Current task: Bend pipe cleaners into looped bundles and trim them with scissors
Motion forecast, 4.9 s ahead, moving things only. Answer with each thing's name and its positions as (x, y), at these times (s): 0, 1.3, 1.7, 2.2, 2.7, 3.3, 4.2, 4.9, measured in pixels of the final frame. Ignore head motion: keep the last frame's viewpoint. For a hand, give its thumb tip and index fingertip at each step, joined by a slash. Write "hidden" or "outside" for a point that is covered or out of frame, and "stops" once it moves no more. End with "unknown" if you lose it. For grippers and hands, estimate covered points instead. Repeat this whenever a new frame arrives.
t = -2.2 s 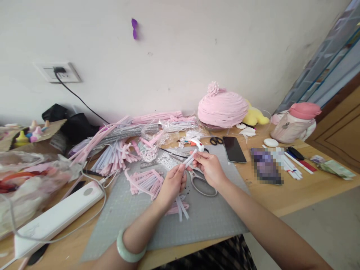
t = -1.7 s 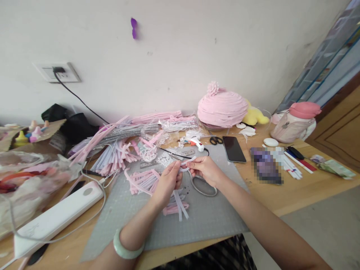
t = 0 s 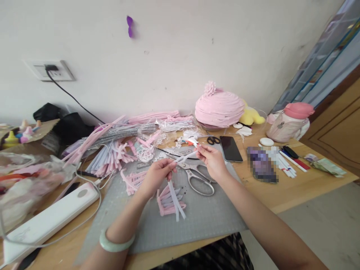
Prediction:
pale blue pipe cleaner bundle: (183, 158) (160, 166) (165, 168) (164, 160) (168, 160) (168, 164) (167, 157) (167, 157)
left hand: (179, 163)/(177, 168) (143, 147)/(149, 150) (161, 151)/(164, 155) (166, 154)/(169, 158) (169, 156)/(174, 159) (173, 158)/(173, 159) stops
right hand: (198, 147)/(198, 147) (172, 182)/(176, 181) (173, 179)/(176, 178) (257, 152)/(250, 156) (277, 161)/(264, 162) stops

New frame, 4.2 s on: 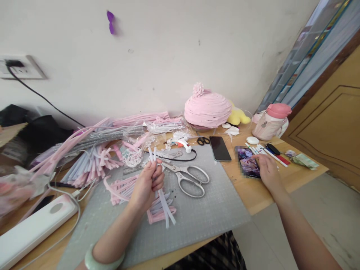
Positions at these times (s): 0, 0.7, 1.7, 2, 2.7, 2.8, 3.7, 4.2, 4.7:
pale blue pipe cleaner bundle: (154, 160) (154, 161) (154, 161) (155, 168) (157, 163) (157, 163) (166, 180) (173, 181) (163, 197)
left hand: (160, 161)/(161, 164) (160, 161)/(162, 165) (159, 161)/(160, 166) (158, 161)/(158, 166) (163, 165)/(166, 166) (163, 165)/(165, 168) (171, 177)/(171, 189) (176, 183)/(175, 189) (173, 180)/(173, 203)
right hand: (261, 158)/(252, 158) (261, 157)/(251, 159) (261, 158)/(252, 159) (263, 156)/(253, 158) (165, 174)/(163, 181) (167, 173)/(164, 180) (173, 181)/(169, 178) (179, 180)/(186, 189) (178, 184)/(181, 188)

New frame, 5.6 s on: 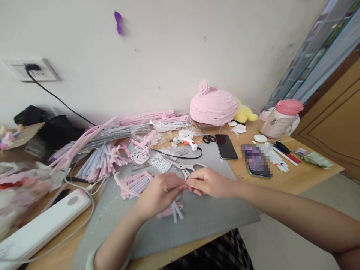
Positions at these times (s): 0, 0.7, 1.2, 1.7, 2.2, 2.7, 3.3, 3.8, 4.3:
pale blue pipe cleaner bundle: (185, 184) (180, 203) (192, 174) (177, 163) (176, 162) (177, 168) (173, 186) (179, 175) (175, 169)
left hand: (187, 186)/(187, 195) (192, 192)/(189, 202) (186, 177)/(185, 188) (175, 165)/(179, 173) (175, 165)/(178, 172) (179, 169)/(182, 178) (181, 175)/(179, 183) (181, 177)/(180, 189) (179, 171)/(180, 173)
right hand: (188, 182)/(194, 193) (192, 187)/(192, 189) (222, 155)/(216, 159) (263, 147)/(257, 154) (267, 146)/(259, 151) (187, 168)/(179, 167) (185, 174)/(183, 173) (183, 175)/(186, 184) (181, 166)/(180, 168)

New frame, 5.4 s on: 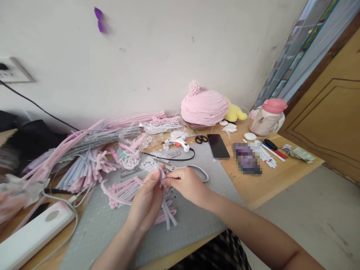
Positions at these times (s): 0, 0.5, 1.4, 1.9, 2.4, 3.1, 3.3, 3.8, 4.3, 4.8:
pale blue pipe cleaner bundle: (162, 174) (163, 174) (161, 174) (175, 184) (181, 189) (184, 196) (184, 203) hidden hidden hidden
left hand: (162, 170)/(165, 168) (160, 168)/(166, 166) (157, 167)/(158, 167) (166, 186)/(178, 184) (174, 191)/(181, 188) (179, 199)/(178, 212) (186, 204)/(184, 221) (185, 209)/(190, 206) (184, 194)/(182, 209) (181, 211)/(190, 205)
right hand: (159, 181)/(163, 191) (161, 179)/(164, 189) (165, 179)/(171, 190) (175, 187)/(179, 198) (183, 194)/(191, 198) (187, 202)/(198, 206) (192, 208)/(196, 205) (196, 211)/(200, 217) (191, 201)/(196, 202) (194, 211)/(200, 220)

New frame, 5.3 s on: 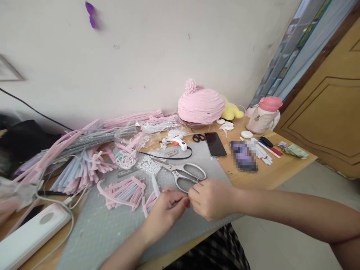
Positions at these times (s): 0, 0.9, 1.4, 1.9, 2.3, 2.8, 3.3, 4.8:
pale blue pipe cleaner bundle: hidden (167, 180) (166, 180) (165, 180) (164, 178) (170, 183) (159, 177) (147, 166)
left hand: (188, 195)/(186, 214) (167, 174)/(170, 186) (165, 174)/(170, 183) (165, 173)/(169, 183) (165, 172)/(170, 181) (167, 183)/(171, 181) (157, 176)/(160, 174) (139, 158)/(142, 169)
right hand: (192, 205)/(196, 204) (250, 164)/(245, 168) (252, 158)/(246, 156) (254, 157)/(247, 155) (254, 157)/(248, 156) (170, 181)/(175, 194) (159, 177)/(162, 186) (156, 173)/(156, 183)

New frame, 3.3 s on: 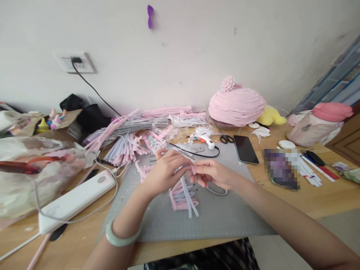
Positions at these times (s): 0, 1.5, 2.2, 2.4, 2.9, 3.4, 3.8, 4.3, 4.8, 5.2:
pale blue pipe cleaner bundle: (190, 170) (181, 156) (183, 160) (184, 159) (183, 159) (183, 158) (186, 154) (187, 158) stops
left hand: (189, 168)/(191, 167) (176, 148)/(176, 159) (179, 155)/(174, 164) (179, 155)/(174, 163) (184, 158)/(178, 169) (181, 152)/(178, 164) (190, 160)/(190, 159) (195, 166)/(191, 169) (192, 165)/(188, 170) (184, 154)/(187, 156)
right hand: (192, 169)/(193, 179) (189, 165)/(186, 174) (189, 166)/(186, 175) (189, 166)/(187, 176) (189, 166)/(187, 176) (190, 162)/(190, 172) (192, 164)/(192, 172) (192, 171)/(193, 179) (189, 173)/(193, 182) (191, 166)/(193, 173)

